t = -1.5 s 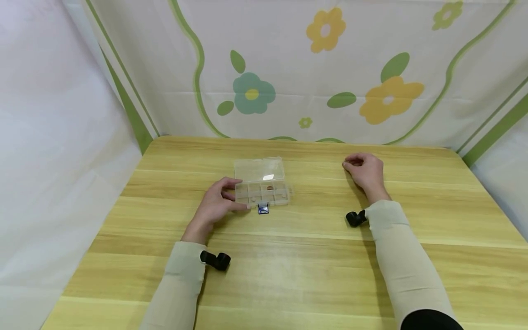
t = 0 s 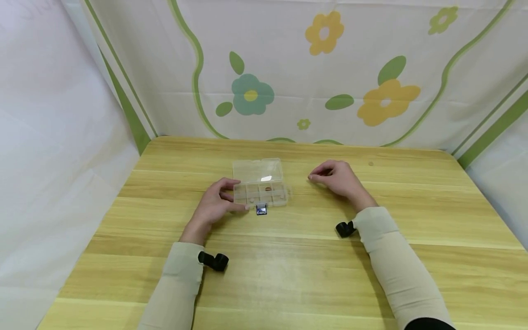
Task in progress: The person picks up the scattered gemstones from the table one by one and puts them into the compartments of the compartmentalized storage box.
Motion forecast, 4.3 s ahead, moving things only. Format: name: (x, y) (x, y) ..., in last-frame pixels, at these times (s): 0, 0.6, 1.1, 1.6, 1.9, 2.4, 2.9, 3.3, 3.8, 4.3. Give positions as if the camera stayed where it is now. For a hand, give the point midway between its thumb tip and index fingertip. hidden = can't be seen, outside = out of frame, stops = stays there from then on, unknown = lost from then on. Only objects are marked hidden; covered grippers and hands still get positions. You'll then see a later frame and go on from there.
small gray-purple gemstone: (309, 177) (303, 176) (297, 176) (292, 178) (287, 179) (276, 184) (260, 187) (255, 189) stops
right hand: (311, 177) (304, 176) (299, 177) (294, 178) (289, 180) (276, 185) (260, 188) (255, 189) (260, 186) (268, 184)

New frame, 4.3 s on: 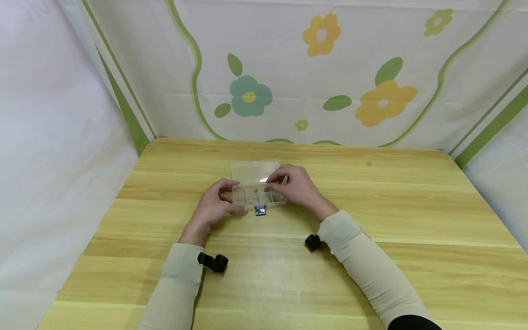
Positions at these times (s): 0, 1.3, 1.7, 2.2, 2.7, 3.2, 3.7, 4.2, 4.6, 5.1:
right hand: (267, 185) (306, 176) (320, 174) (336, 171) (348, 169) (361, 167) (369, 166) stops

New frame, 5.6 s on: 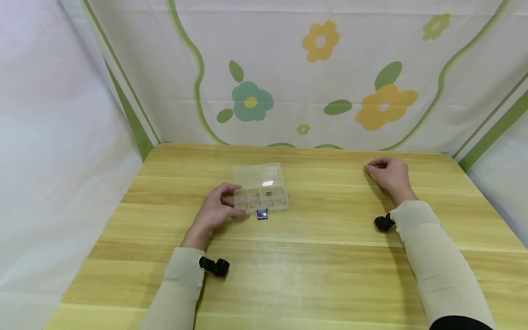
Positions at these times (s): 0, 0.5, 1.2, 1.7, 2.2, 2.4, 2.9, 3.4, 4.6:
small amber gemstone: (365, 167) (357, 169) (340, 173) (333, 175) (327, 177) (322, 178) (307, 184) (300, 188) (267, 199)
right hand: (370, 166) (360, 168) (344, 171) (335, 174) (330, 176) (325, 177) (310, 182) (302, 187) (268, 199)

